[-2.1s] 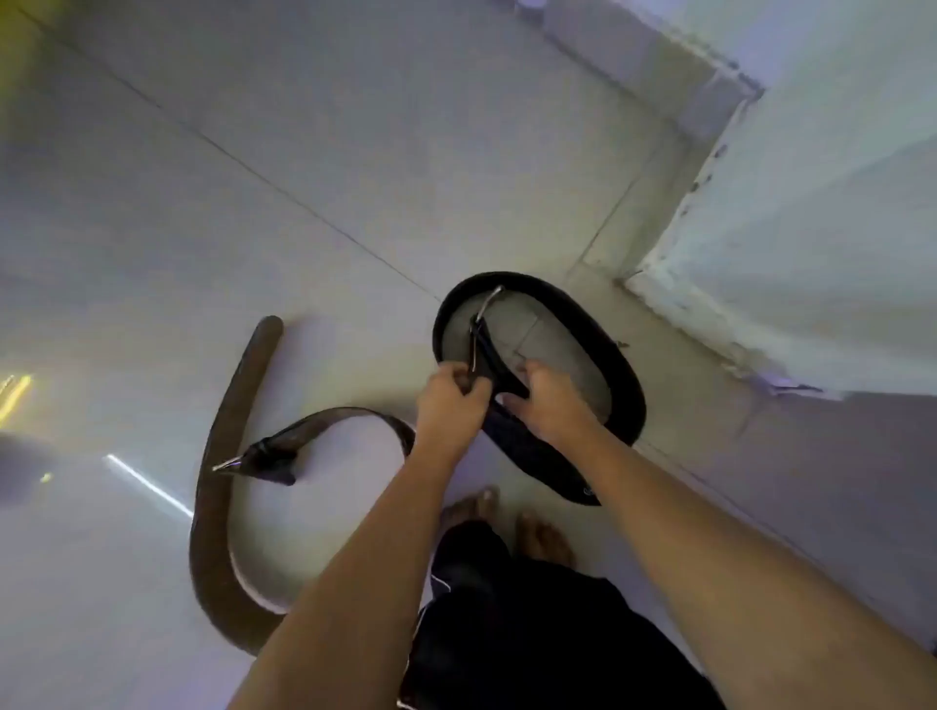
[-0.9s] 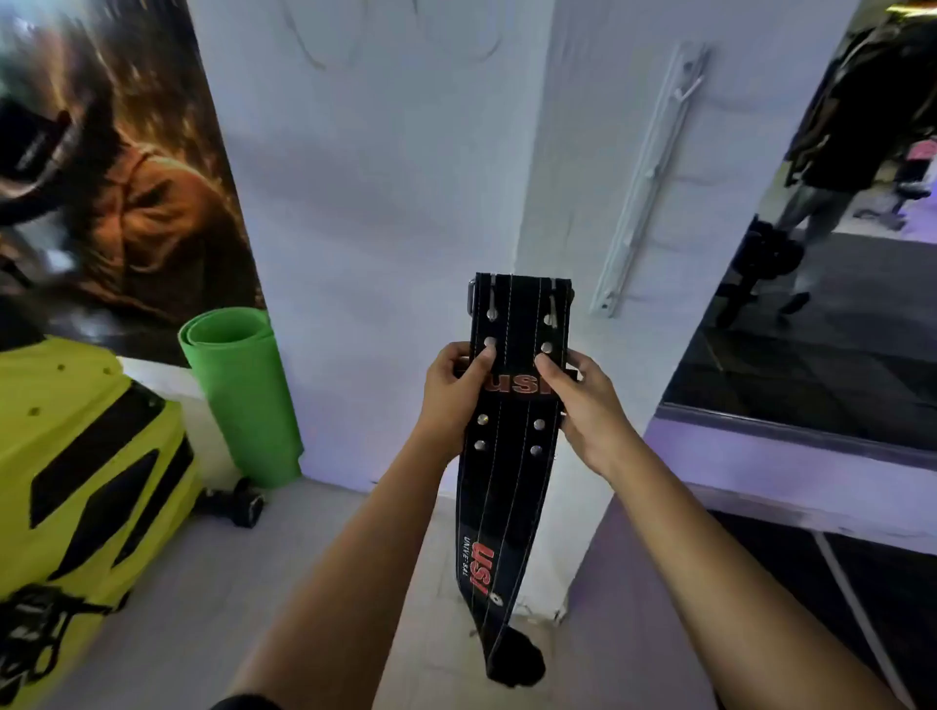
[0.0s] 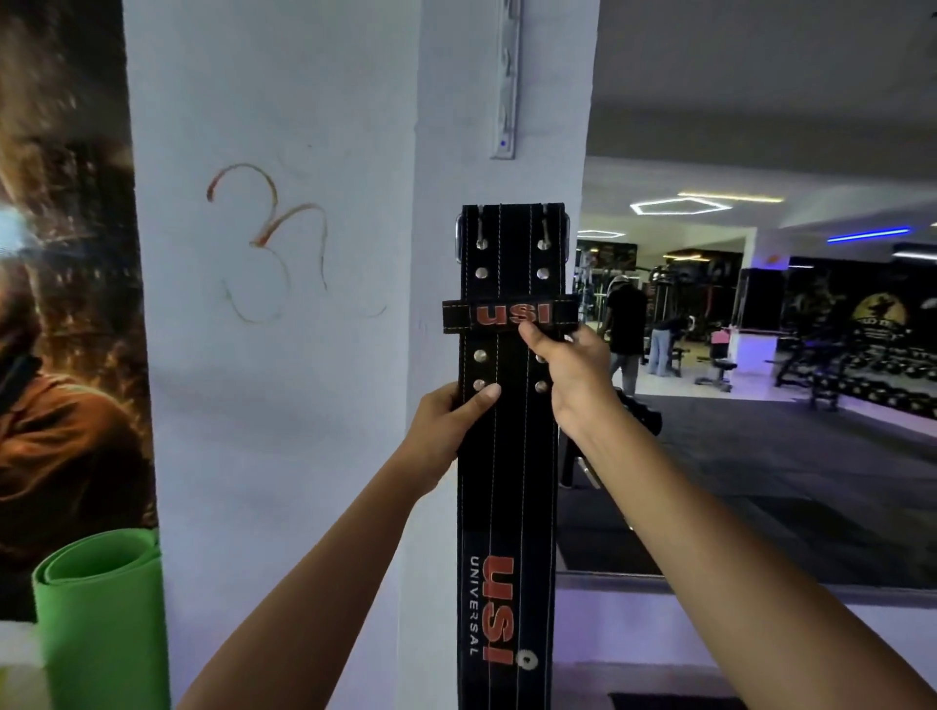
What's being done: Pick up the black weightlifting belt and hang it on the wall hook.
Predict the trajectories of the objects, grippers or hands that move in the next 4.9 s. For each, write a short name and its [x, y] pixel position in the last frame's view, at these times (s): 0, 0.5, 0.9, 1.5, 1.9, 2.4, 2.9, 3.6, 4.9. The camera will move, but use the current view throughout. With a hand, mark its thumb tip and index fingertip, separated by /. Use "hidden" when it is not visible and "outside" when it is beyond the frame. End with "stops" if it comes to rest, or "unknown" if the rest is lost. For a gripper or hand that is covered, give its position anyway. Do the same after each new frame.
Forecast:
black USI weightlifting belt: [507, 512] [517, 512] [509, 504] [525, 510] [530, 525] [516, 528] [522, 513] [515, 537] [508, 477]
left hand: [496, 386]/[504, 391] [515, 489]/[518, 482] [496, 561]/[499, 542] [521, 456]/[516, 440] [521, 327]/[528, 331] [507, 324]/[515, 323] [508, 316]/[516, 316] [515, 343]/[523, 339] [458, 212]/[483, 219]
right hand: [517, 324]/[534, 322] [533, 304]/[553, 305] [544, 299]/[568, 307] [554, 305]/[583, 312] [558, 335]/[572, 329] [531, 518]/[531, 487] [540, 548]/[538, 519] [575, 288]/[571, 296] [564, 202]/[539, 241]

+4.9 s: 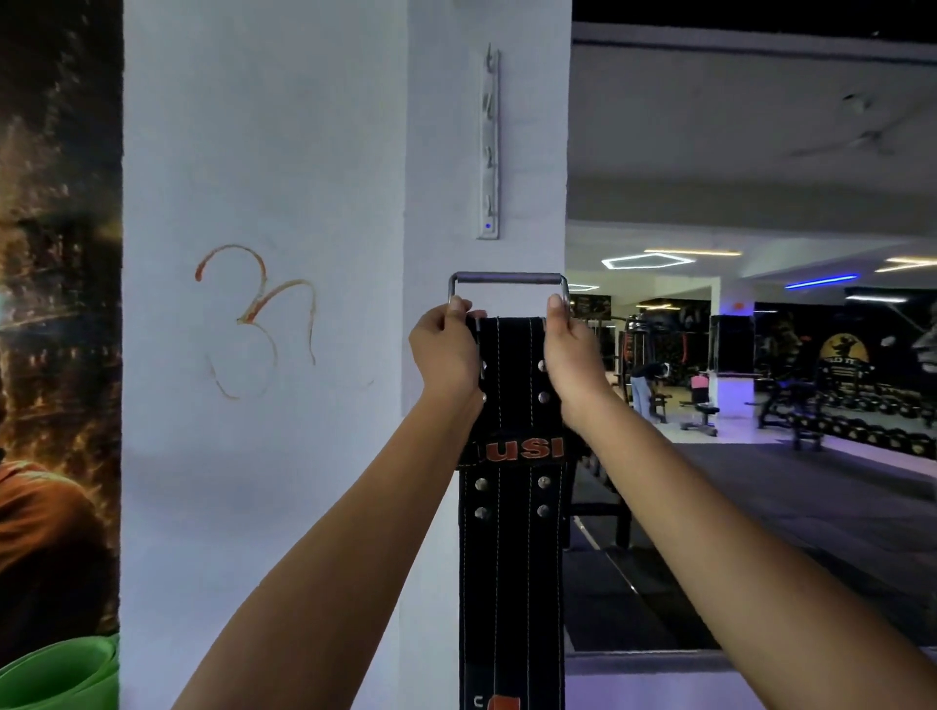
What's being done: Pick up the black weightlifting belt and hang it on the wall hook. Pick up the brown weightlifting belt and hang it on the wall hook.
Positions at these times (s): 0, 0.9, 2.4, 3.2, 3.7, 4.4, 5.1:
black USI weightlifting belt: [512, 564] [489, 386] [487, 410] [467, 511] stops
left hand: [453, 301]/[477, 306] [459, 199]/[464, 207] [478, 247]/[458, 246] [458, 428]/[445, 413] outside outside outside
right hand: [555, 290]/[532, 324] [533, 198]/[519, 218] [503, 248]/[516, 259] [501, 440]/[518, 426] outside outside outside

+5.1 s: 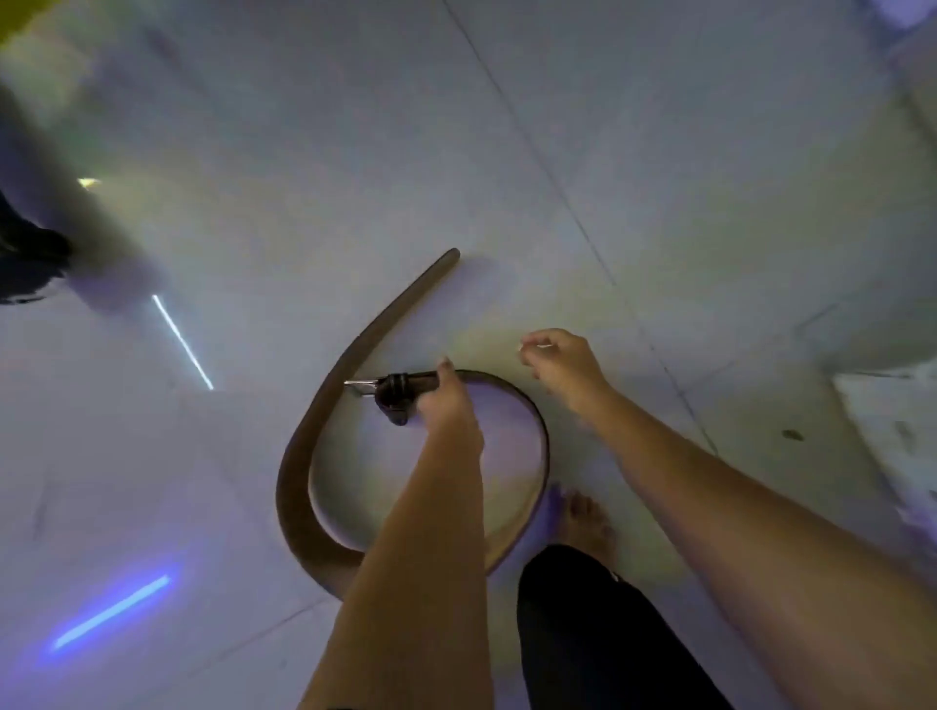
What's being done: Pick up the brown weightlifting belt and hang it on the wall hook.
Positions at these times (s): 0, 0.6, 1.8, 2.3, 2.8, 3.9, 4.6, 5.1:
left hand: [447, 358]/[454, 388] [587, 362]/[592, 339] unknown
right hand: [518, 348]/[514, 344] [621, 360]/[598, 375] unknown

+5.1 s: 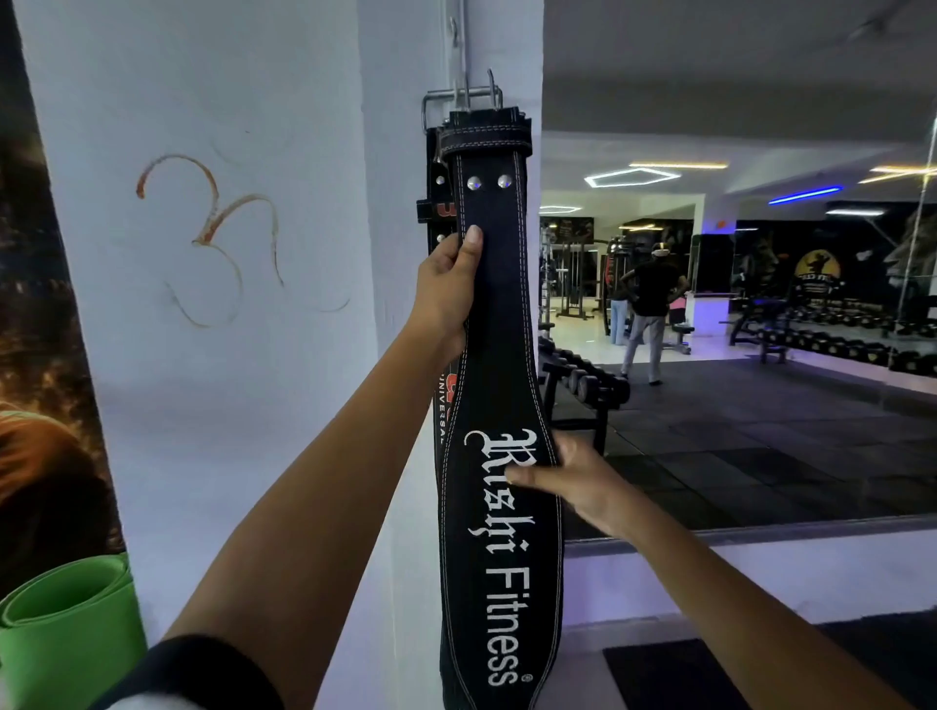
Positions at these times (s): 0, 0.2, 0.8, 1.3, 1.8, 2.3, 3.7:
brown Rishi Fitness weightlifting belt: [501, 490] [503, 495] [498, 496] [476, 483] [480, 439] [463, 373] [466, 271]
left hand: [478, 230]/[500, 240] [471, 231]/[492, 242] [469, 238]/[489, 244] [473, 213]/[459, 235] [418, 152]/[434, 156] [412, 82]/[431, 100] [435, 26]/[427, 54]
right hand: [508, 479]/[504, 445] [507, 501]/[499, 475] [501, 342]/[493, 312] [484, 214]/[523, 171] [468, 212]/[492, 153] [477, 88]/[464, 107] [476, 39]/[470, 60]

